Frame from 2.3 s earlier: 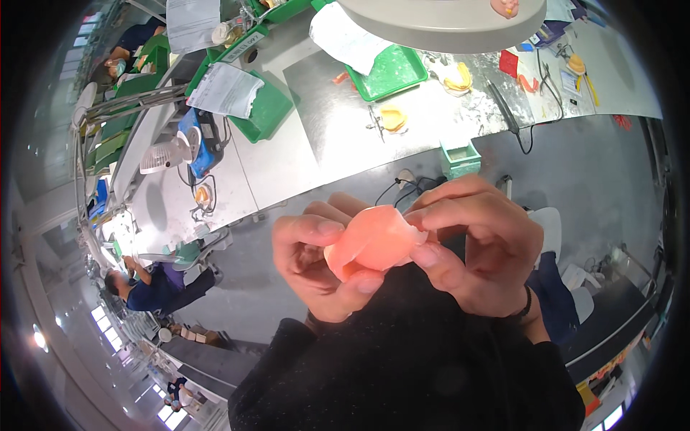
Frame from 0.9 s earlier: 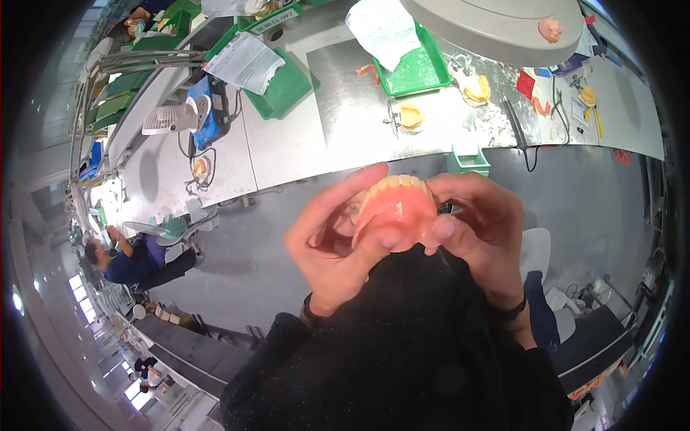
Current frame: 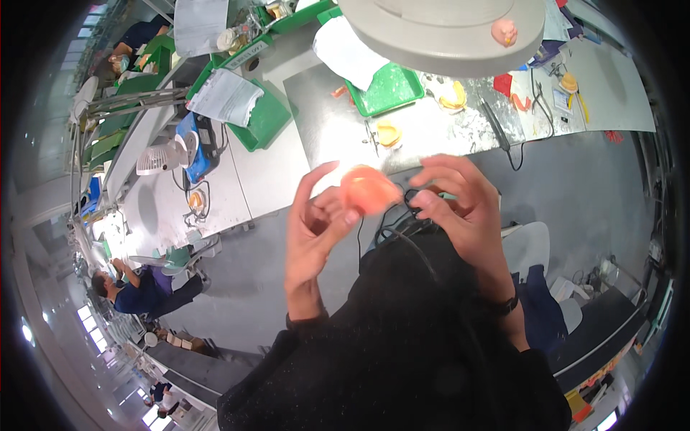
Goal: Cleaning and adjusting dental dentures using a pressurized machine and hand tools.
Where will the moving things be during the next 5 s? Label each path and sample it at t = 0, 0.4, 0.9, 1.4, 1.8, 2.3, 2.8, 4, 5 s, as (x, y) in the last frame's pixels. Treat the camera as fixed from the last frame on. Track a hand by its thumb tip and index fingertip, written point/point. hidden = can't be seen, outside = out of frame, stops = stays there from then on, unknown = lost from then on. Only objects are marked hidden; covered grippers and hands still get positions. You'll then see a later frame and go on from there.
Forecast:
pink upper denture: (370, 191) (325, 120) stops
pink U-shaped lower denture: (340, 91) (340, 91) (325, 85) (363, 194) (317, 239) (331, 235) (317, 244) (347, 217) (356, 189)
left hand: (356, 207)/(338, 164) (333, 129)/(323, 121) (322, 94)/(320, 96) (379, 229)/(369, 195) (333, 263)/(302, 221) (326, 268)/(290, 230) (337, 283)/(292, 239) (349, 244)/(315, 197) (322, 218)/(292, 193)
right hand: (431, 193)/(425, 176) (515, 189)/(508, 185) (511, 199)/(504, 195) (396, 203)/(377, 176) (371, 258)/(348, 212) (375, 258)/(340, 214) (376, 258)/(347, 202) (384, 209)/(352, 184) (399, 226)/(357, 211)

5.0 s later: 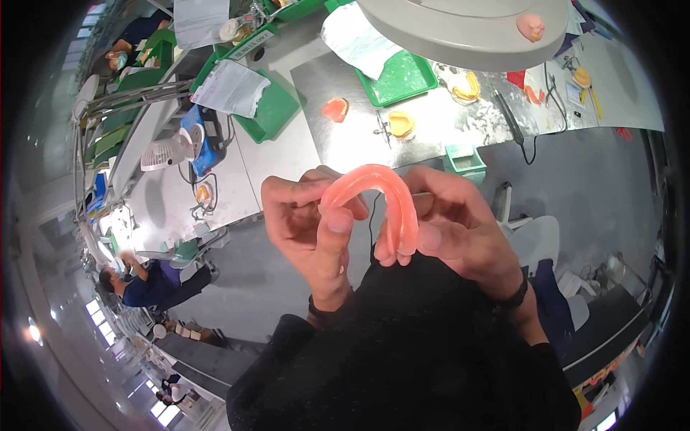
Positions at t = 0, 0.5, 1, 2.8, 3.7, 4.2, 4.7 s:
pink U-shaped lower denture: (375, 183) (395, 215) (395, 218) (303, 110) (303, 110) (303, 110) hidden
gray office chair with navy jacket: (544, 269) (544, 269) (544, 269) (536, 279) (526, 240) (541, 251) (541, 251)
left hand: (345, 218)/(311, 189) (341, 253)/(332, 186) (355, 267)/(357, 219) (367, 270)/(371, 278) (376, 263)/(377, 270) (399, 230)/(400, 239) (420, 247)/(420, 257)
right hand: (431, 232)/(381, 210) (433, 236)/(404, 192) (416, 255)/(418, 203) (565, 314)/(577, 319) (569, 271)/(579, 276) (564, 267)/(573, 264) (570, 274)/(580, 272)

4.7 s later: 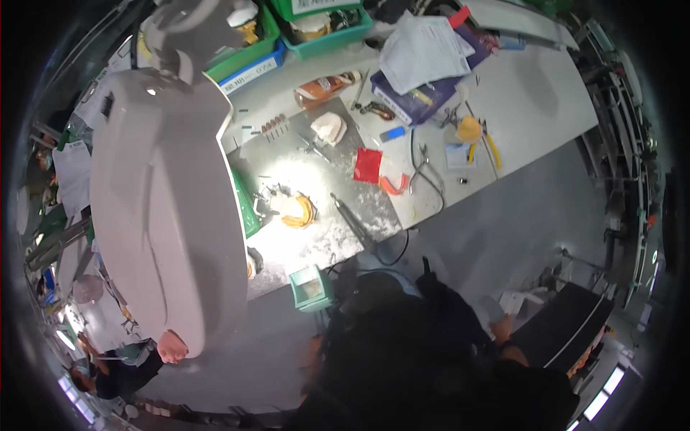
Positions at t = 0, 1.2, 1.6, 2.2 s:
red air hose: hidden (425, 198) (424, 209) (441, 207)
left hand: (318, 334)/(321, 341) (336, 303)/(331, 306) (413, 275)/(407, 273) (481, 134)/(459, 111)
right hand: (489, 323)/(501, 317) (413, 179)/(403, 182) (436, 233)/(437, 230) (445, 237)/(441, 235)

